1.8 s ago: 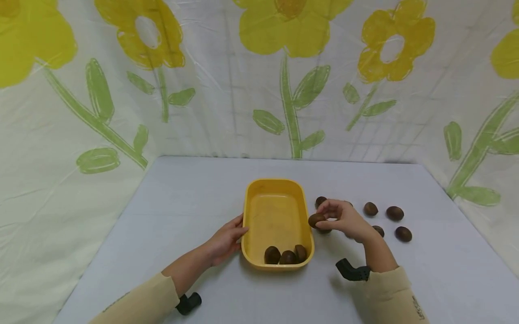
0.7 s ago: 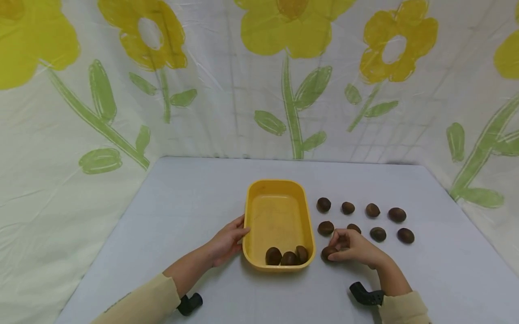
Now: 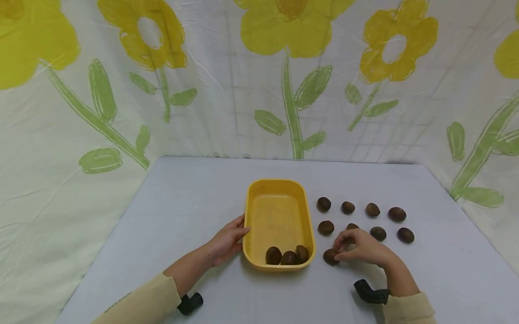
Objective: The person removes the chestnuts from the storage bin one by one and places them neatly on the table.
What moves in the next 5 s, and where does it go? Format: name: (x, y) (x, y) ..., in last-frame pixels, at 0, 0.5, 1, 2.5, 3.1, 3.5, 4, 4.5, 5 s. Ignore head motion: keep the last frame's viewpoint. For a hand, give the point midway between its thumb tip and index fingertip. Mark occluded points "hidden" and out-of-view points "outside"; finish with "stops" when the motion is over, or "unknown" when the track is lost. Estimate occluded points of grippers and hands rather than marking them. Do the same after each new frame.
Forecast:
brown chestnut: (273, 256) (273, 256) (273, 256) (271, 258) (264, 238) (277, 230) (306, 220) (342, 222) (356, 246)
right hand: (332, 253) (321, 227) (285, 211) (265, 256) (260, 235) (274, 227) (303, 217) (337, 221) (352, 244)

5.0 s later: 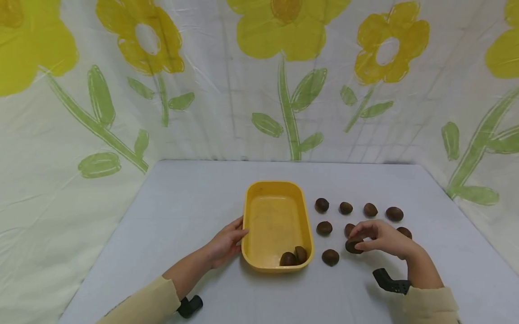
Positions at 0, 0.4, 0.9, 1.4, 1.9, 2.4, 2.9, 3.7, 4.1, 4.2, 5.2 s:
brown chestnut: (354, 246) (360, 258) stops
brown chestnut: (288, 259) (288, 259) (288, 259) (288, 259) (288, 259) (288, 259) (288, 259) (288, 259) (279, 260) (273, 260) (258, 258)
brown chestnut: (301, 255) (301, 255) (301, 255) (301, 255) (301, 255) (301, 255) (301, 255) hidden hidden hidden (282, 248)
right hand: (351, 244) (355, 254) (357, 255) (359, 246) (349, 224) (307, 214) (279, 216) (280, 247) (275, 257) (271, 255) (277, 248)

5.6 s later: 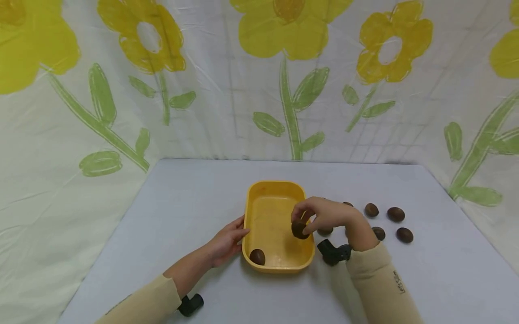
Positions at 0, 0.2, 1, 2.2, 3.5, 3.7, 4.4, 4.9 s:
brown chestnut: (300, 229) (310, 221) (361, 217) (390, 251) (385, 260) stops
right hand: (294, 229) (305, 220) (355, 215) (384, 255) (379, 237) (371, 221) (307, 206) (267, 212)

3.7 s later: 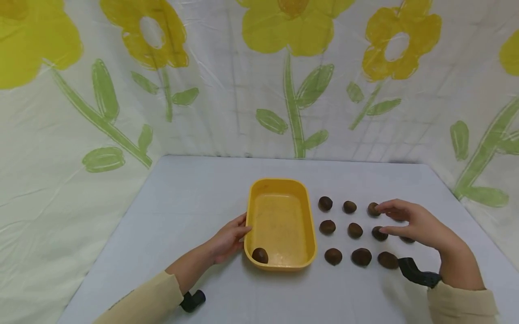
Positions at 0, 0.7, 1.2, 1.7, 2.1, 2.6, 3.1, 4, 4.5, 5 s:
brown chestnut: (260, 256) (260, 256) (260, 256) (260, 256) (260, 256) (260, 255) (265, 256) (279, 226) (301, 219) (351, 217)
right hand: (375, 221) (310, 204) (269, 211) (250, 226) (252, 239) (255, 256) (259, 258) (273, 227) (296, 218) (346, 215)

